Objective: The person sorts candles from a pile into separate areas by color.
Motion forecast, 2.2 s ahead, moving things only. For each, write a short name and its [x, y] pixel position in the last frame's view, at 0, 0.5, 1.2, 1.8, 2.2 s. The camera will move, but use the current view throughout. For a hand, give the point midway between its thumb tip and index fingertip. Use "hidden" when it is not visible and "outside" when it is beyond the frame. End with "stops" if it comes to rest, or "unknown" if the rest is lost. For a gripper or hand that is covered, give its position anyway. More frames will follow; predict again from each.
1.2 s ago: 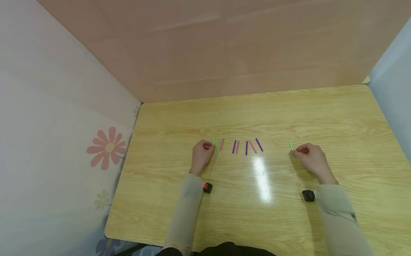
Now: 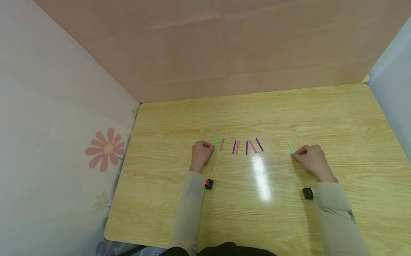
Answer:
green candle: [292, 148] [289, 148] [289, 135] [276, 119] [265, 115]
right hand: [300, 156] [299, 158] [299, 143] [286, 124] [276, 118]

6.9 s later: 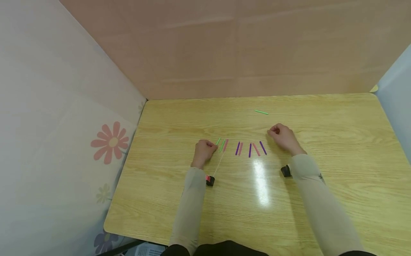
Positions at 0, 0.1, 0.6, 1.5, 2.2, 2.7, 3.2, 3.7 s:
green candle: [218, 142] [218, 142] [218, 142] [218, 142] [217, 139] [225, 134] [233, 126] [240, 124]
left hand: [219, 148] [219, 147] [220, 148] [219, 149] [218, 147] [224, 139] [232, 133] [239, 131]
right hand: [274, 131] [274, 135] [269, 152] stops

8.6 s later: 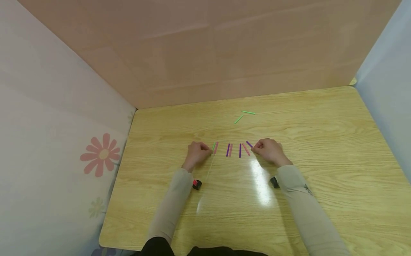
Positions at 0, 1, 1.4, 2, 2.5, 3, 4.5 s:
green candle: [214, 148] [213, 147] [213, 147] [213, 147] [212, 147] [213, 146] [241, 123]
left hand: [213, 152] [213, 155] [213, 155] [213, 155] [212, 155] [213, 153] [241, 131]

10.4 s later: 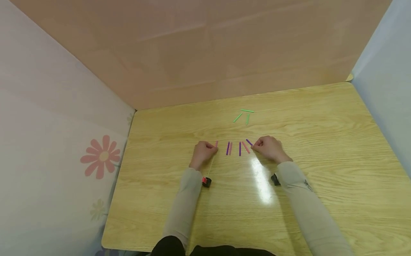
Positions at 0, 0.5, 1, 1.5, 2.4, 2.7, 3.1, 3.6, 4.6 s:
purple candle: [250, 143] [250, 143] [250, 142] [253, 143] [268, 137] stops
right hand: [258, 148] [258, 148] [259, 148] [262, 149] [278, 142] stops

